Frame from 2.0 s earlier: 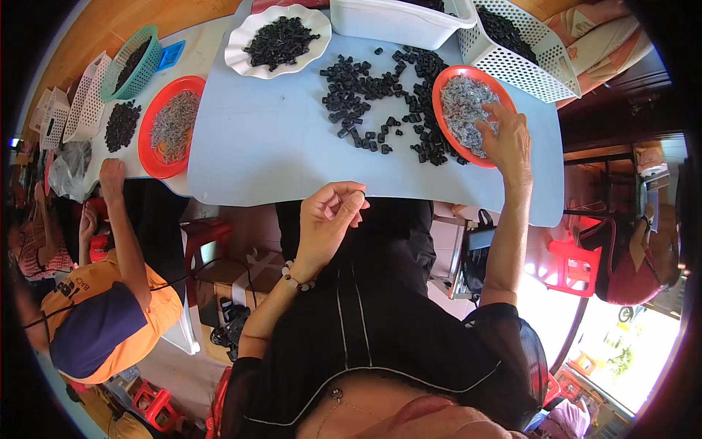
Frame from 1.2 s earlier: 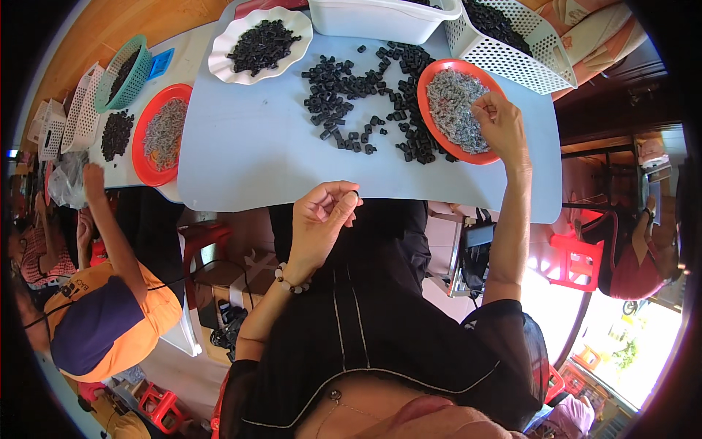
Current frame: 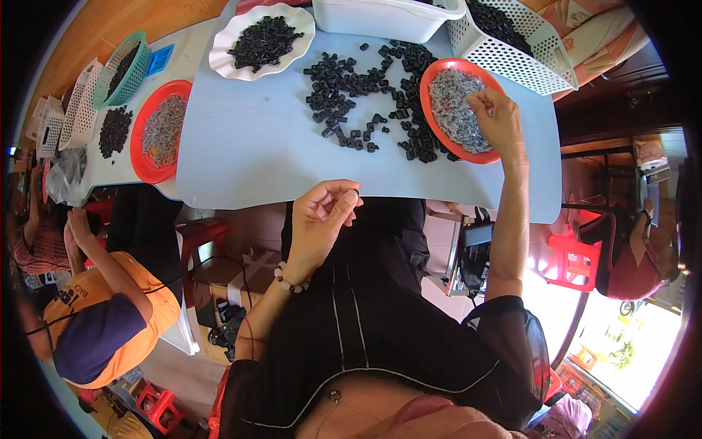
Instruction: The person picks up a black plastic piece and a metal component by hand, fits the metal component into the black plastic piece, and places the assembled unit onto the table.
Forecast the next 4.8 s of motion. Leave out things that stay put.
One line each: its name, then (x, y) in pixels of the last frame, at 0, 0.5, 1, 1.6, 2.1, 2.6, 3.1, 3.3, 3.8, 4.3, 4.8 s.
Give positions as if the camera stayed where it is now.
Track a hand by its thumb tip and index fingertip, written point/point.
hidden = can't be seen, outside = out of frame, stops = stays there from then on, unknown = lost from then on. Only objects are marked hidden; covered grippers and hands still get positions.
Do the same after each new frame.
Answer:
small black plastic piece: (358, 193) hidden hidden hidden hidden hidden (374, 186) (371, 191) (362, 193) (353, 196) (353, 196)
small metal spring: hidden hidden (478, 104) (465, 111) (411, 159) (394, 170) (387, 180) (378, 190) hidden hidden hidden
left hand: (354, 195)/(359, 186) (452, 117)/(448, 111) (473, 109)/(467, 106) (461, 111)/(456, 116) (401, 159)/(406, 162) (390, 179)/(389, 179) (364, 170)/(382, 168) (364, 174)/(377, 170) (349, 187)/(360, 182) (349, 201)/(355, 191) (349, 200)/(355, 191)
right hand: (474, 97)/(477, 100) (489, 99)/(480, 110) (484, 105)/(477, 115) (468, 117)/(470, 112) (420, 152)/(419, 158) (396, 163)/(398, 172) (391, 176)/(396, 175) (382, 185)/(388, 181) (364, 202)/(369, 191) (394, 141)/(390, 133) (394, 128)/(392, 120)

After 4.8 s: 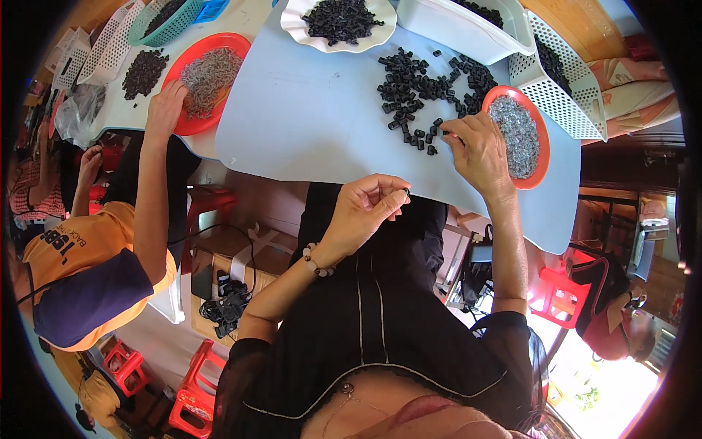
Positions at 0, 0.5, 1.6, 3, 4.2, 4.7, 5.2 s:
small black plastic piece: (407, 192) (407, 186) (417, 192) (422, 195) (425, 200) hidden hidden
small black plastic piece: (445, 133) hidden (430, 191) (427, 195) (430, 202) hidden hidden
left hand: (403, 195)/(409, 187) (404, 191)/(410, 183) (412, 199)/(415, 183) (417, 198)/(416, 191) (419, 200)/(418, 193) (407, 186)/(410, 176) (400, 185)/(403, 174)
right hand: (451, 136)/(451, 129) (447, 143)/(447, 137) (436, 185)/(432, 182) (432, 189)/(427, 196) (429, 198)/(432, 202) (566, 79)/(567, 76) (459, 132)/(456, 119)

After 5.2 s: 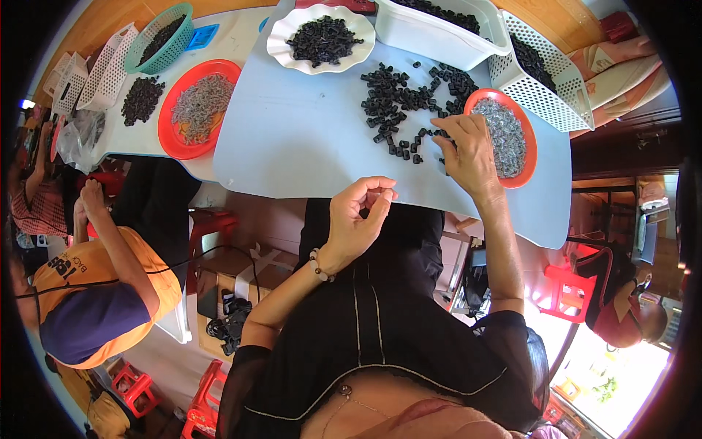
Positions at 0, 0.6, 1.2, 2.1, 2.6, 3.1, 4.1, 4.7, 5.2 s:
small black plastic piece: hidden (411, 172) (400, 189) (410, 190) (417, 192) (407, 194) (396, 189) (404, 202) (406, 207)
small metal spring: hidden hidden hidden (491, 141) (422, 189) hidden hidden hidden hidden
left hand: (389, 195)/(391, 184) (401, 186)/(400, 174) (396, 188)/(401, 182) (406, 188)/(412, 183) (409, 192)/(417, 187) (404, 195)/(408, 189) (389, 191)/(396, 186) (400, 208)/(401, 194) (400, 211)/(401, 202)
right hand: (443, 138)/(439, 126) (423, 177)/(420, 166) (494, 143)/(496, 134) (501, 137)/(495, 142) (431, 188)/(433, 187) (413, 192)/(419, 188) (436, 130)/(434, 123) (418, 198)/(416, 193) (417, 206)/(422, 208)

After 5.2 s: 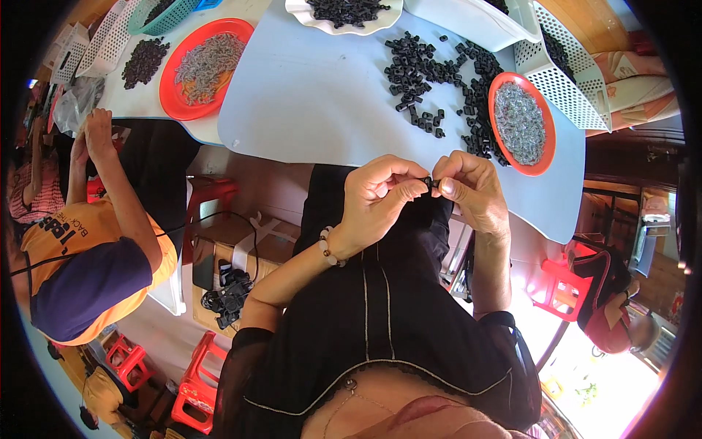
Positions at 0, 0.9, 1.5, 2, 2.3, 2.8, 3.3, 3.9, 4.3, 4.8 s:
small black plastic piece: (435, 183) (426, 193) (438, 186) (434, 194) (435, 184) (437, 178) (442, 183) hidden hidden hidden
left hand: (422, 186)/(423, 175) (418, 191)/(422, 186) (430, 188)/(429, 179) (430, 191)/(429, 185) (424, 183)/(424, 175) (431, 186)/(433, 162) (435, 188)/(435, 162) (429, 177)/(427, 169) (425, 175)/(423, 172) (428, 177)/(425, 176)
right hand: (441, 182)/(444, 185) (423, 193)/(432, 193) (452, 180)/(416, 179) (443, 186)/(417, 183) (454, 173)/(418, 177) (469, 164)/(440, 173) (451, 171)/(439, 178) (571, 69)/(568, 63) (512, 114)/(515, 104) (488, 155)/(491, 145)

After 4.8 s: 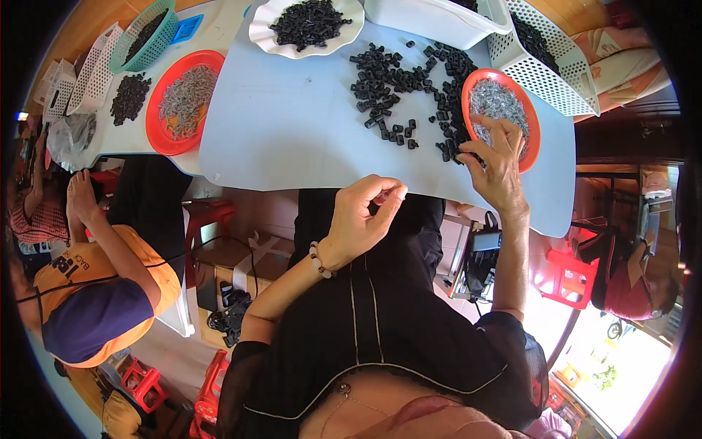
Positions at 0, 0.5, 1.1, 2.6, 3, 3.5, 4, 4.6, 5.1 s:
small black plastic piece: (458, 160) (433, 175) (403, 180) (421, 179) (412, 183) (408, 184) (397, 179) (401, 183) (414, 197)
small metal spring: hidden hidden hidden (451, 160) (417, 178) hidden hidden hidden hidden
small black plastic piece: hidden hidden hidden hidden hidden hidden hidden (444, 154) (425, 196)
left hand: (402, 191)/(400, 189) (416, 183)/(415, 171) (398, 179)/(404, 172) (418, 184)/(421, 172) (410, 188)/(410, 178) (406, 189)/(407, 181) (394, 185)/(396, 176) (400, 189)/(400, 179) (408, 200)/(409, 190)
right hand: (466, 158)/(469, 148) (440, 180)/(441, 165) (473, 123)/(475, 115) (454, 151)/(450, 159) (420, 176)/(425, 175) (418, 169)/(423, 166) (437, 117)/(430, 108) (446, 157)/(445, 148) (429, 198)/(432, 191)

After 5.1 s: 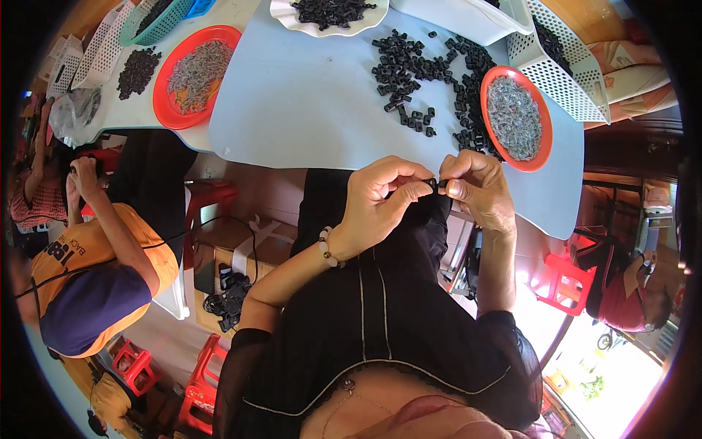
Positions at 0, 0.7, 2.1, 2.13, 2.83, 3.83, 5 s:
small black plastic piece: (443, 184) (437, 187) (433, 180) (433, 180) (432, 188) (437, 169) hidden
left hand: (425, 187)/(427, 177) (423, 187)/(424, 181) (424, 180)/(422, 169) (424, 181)/(422, 170) (425, 187)/(424, 178) (432, 184)/(426, 170) (413, 172)/(411, 167)
right hand: (447, 186)/(449, 180) (440, 189)/(445, 187) (449, 171)/(413, 173) (448, 172)/(413, 174) (445, 178)/(417, 177) (446, 166)/(441, 165) (463, 84)/(467, 81)

